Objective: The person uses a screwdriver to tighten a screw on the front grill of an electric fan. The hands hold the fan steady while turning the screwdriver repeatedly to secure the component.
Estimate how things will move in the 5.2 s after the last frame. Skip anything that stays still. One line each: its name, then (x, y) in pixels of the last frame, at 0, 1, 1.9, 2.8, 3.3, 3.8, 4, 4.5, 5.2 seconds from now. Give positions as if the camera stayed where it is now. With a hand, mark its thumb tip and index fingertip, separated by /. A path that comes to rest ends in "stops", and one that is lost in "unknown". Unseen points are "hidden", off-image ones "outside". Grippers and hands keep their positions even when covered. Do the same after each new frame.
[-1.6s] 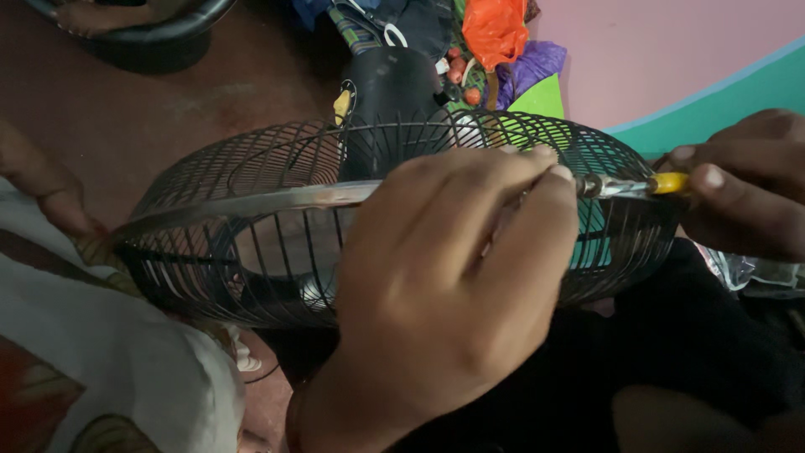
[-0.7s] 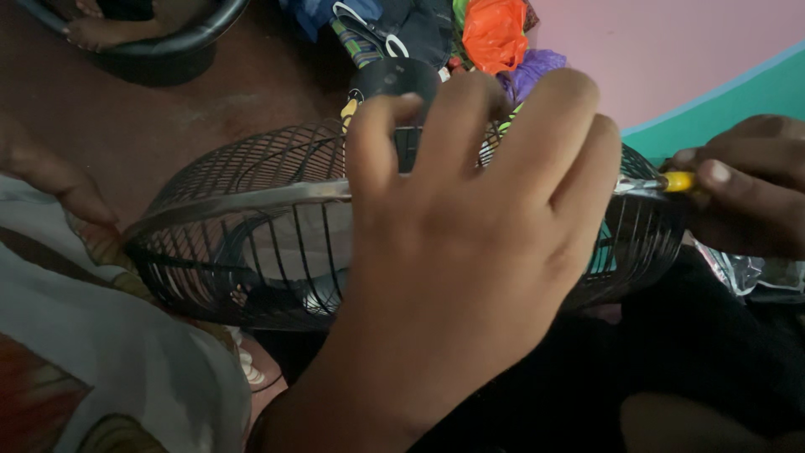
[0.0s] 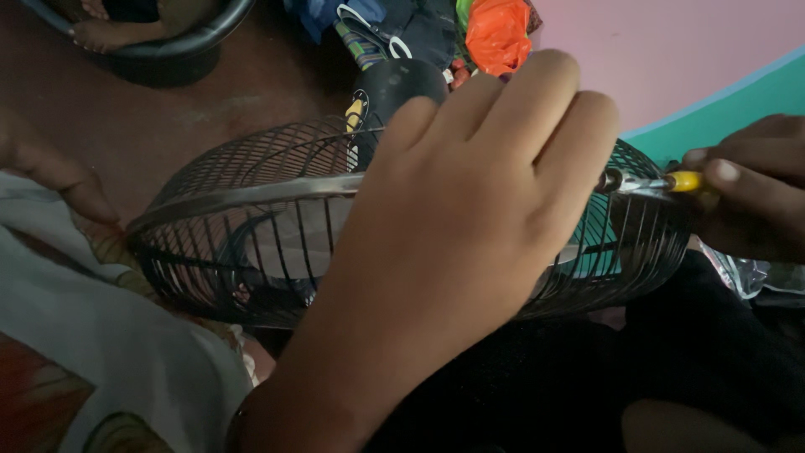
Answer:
yellow-handled screwdriver: (683, 181) (681, 184) (704, 180) (691, 189) (697, 181) (715, 191) (720, 187) (679, 175) (668, 182)
black electric fan with wire grill: (392, 210) (388, 203) (374, 192) (380, 198) (385, 195) (387, 189) (387, 188) (383, 191) (381, 193)
left hand: (537, 151)/(552, 126) (536, 164)/(528, 177) (566, 168)/(518, 204) (534, 162)/(516, 178) (552, 181)/(541, 191) (540, 184)/(523, 203) (528, 181)/(528, 195) (542, 184)/(541, 182) (528, 180)/(527, 187)
right hand: (687, 229)/(693, 184) (664, 219)/(691, 170) (721, 197)/(729, 166) (690, 230)/(700, 207) (686, 194)/(708, 142) (706, 226)/(710, 181) (701, 216)/(700, 172) (681, 165)/(675, 124) (661, 180)/(653, 127)

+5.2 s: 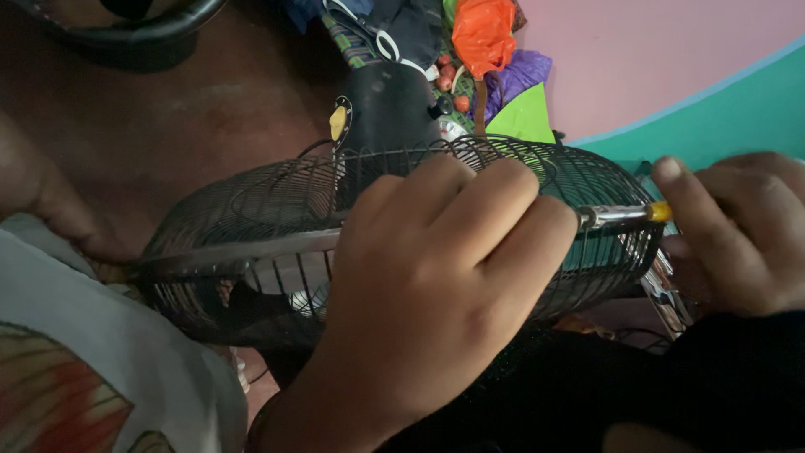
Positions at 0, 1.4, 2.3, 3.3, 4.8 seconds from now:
yellow-handled screwdriver: (657, 211) (651, 196) (647, 196) (636, 207) hidden
black electric fan with wire grill: (387, 234) (396, 231) (398, 233) (399, 228) (410, 229)
left hand: (530, 225)/(531, 234) (527, 230)/(516, 231) (522, 225)/(528, 219) (517, 212)/(524, 228) (521, 216)/(524, 219)
right hand: (650, 207)/(644, 161) (645, 209)/(673, 185) (634, 214)/(639, 180) (620, 221)/(643, 191) (632, 208)/(628, 183)

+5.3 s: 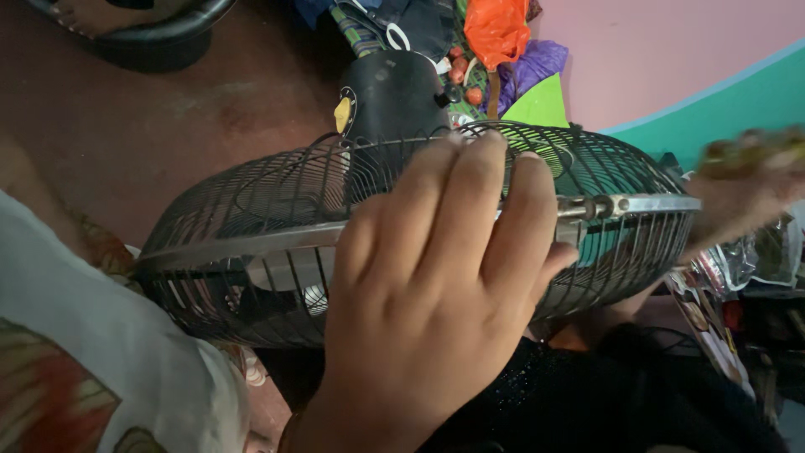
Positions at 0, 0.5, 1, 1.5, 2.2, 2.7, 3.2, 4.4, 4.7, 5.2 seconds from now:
yellow-handled screwdriver: (736, 156) (716, 121) (733, 182) (729, 172) (732, 189) (758, 195) (688, 213) (647, 176) (646, 185) (644, 149)
black electric fan with wire grill: (402, 225) (413, 227) (408, 222) (399, 219) (372, 215) (376, 159) (444, 144) (505, 178) (524, 185) (531, 190)
left hand: (571, 243)/(528, 165) (597, 266)/(535, 177) (599, 279)/(539, 170) (590, 280)/(534, 169) (559, 218)/(530, 160) (528, 138)/(531, 102) (606, 175)/(543, 103) (621, 204)/(570, 114) (624, 193)/(579, 104) (615, 202)/(581, 108)
right hand: (661, 193)/(659, 162) (651, 156)/(651, 123) (673, 205)/(665, 176) (680, 211)/(671, 180) (692, 215)/(681, 185) (694, 211)/(681, 188) (708, 211)/(688, 190) (689, 205)/(693, 185) (688, 233)/(702, 217) (695, 135)/(699, 118)

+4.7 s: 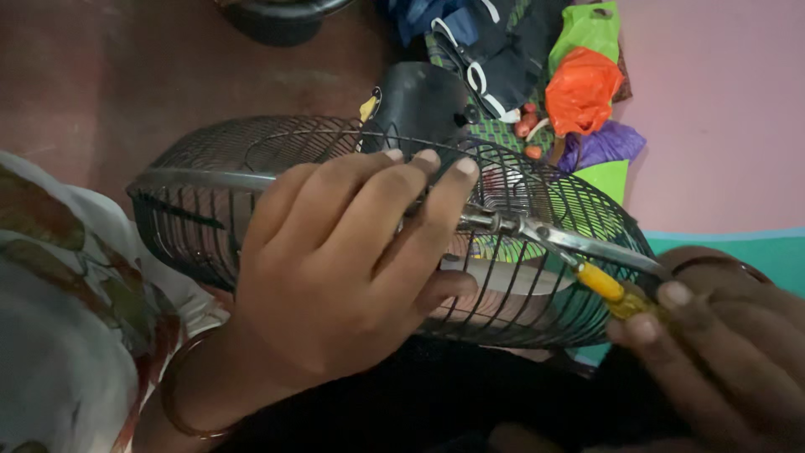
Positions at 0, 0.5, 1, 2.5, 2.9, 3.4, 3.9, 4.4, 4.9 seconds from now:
yellow-handled screwdriver: (600, 282) (613, 245) (625, 239) (636, 275) (623, 281) (632, 276) (618, 281) (613, 270) (597, 269)
black electric fan with wire grill: (390, 224) (399, 232) (404, 234) (392, 201) (397, 211) (396, 208) (399, 205) (398, 204) (398, 210)
left hand: (484, 266)/(471, 165) (481, 273)/(469, 169) (488, 275)/(465, 165) (474, 232)/(460, 177) (456, 253)/(446, 195) (467, 246)/(447, 191) (468, 231)/(445, 186) (456, 239)/(433, 190) (448, 220)/(434, 182)
right hand: (630, 349)/(641, 335) (666, 249)/(676, 232) (611, 295)/(663, 214) (639, 326)/(653, 265) (655, 288)/(659, 256) (628, 289)/(648, 245) (617, 317)/(642, 268) (625, 286)/(628, 283) (611, 274)/(628, 248)

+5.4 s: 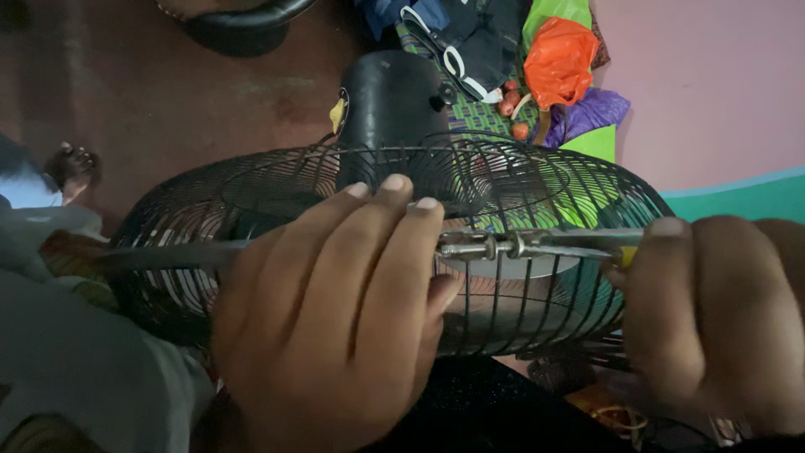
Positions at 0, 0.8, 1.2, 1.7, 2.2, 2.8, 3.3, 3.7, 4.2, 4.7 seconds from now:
yellow-handled screwdriver: (623, 257) (565, 234) (576, 239) (660, 255) (631, 226) (651, 227) (677, 214) (697, 225) (703, 219) (708, 215)
black electric fan with wire grill: (390, 243) (389, 233) (384, 237) (357, 242) (360, 243) (385, 249) (376, 253) (368, 258) (361, 259) (350, 267)
left hand: (463, 254)/(424, 203) (460, 242)/(435, 188) (468, 242)/(475, 191) (527, 243)/(548, 231) (528, 256)/(537, 237) (534, 254)/(522, 246) (522, 267)/(533, 244) (525, 285)/(543, 268) (522, 276)/(549, 257) (522, 276)/(538, 276)
right hand: (624, 251)/(659, 242) (589, 249)/(597, 219) (605, 265)/(579, 208) (625, 284)/(616, 231) (629, 252)/(672, 212) (677, 238)/(681, 197) (728, 175)/(743, 161) (736, 196)/(745, 192) (743, 186)/(746, 187) (747, 177)/(746, 183)

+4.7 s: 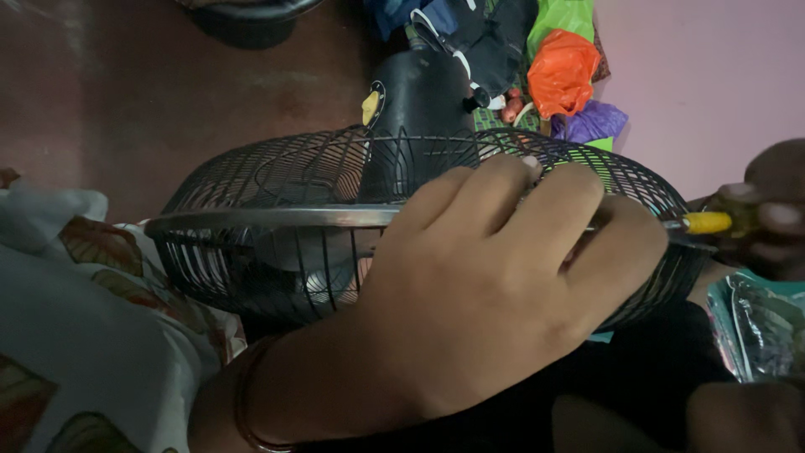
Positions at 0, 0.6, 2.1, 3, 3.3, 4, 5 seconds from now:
yellow-handled screwdriver: (706, 223) (684, 226) (678, 219) (701, 261) (698, 240) (668, 223) (641, 253)
black electric fan with wire grill: (419, 224) (430, 225) (449, 205) (444, 213) (438, 216) (432, 207) (430, 210)
left hand: (582, 231)/(599, 230) (578, 229)/(612, 208) (558, 213)/(585, 208) (560, 217)/(579, 209) (560, 214)/(560, 214) (529, 210)/(551, 201) (535, 201)/(546, 182)
right hand: (743, 187)/(741, 194) (717, 229)/(693, 254) (695, 205)/(699, 241) (689, 219)/(695, 237) (696, 213)/(699, 236) (699, 210)/(687, 254) (650, 268)/(651, 248)

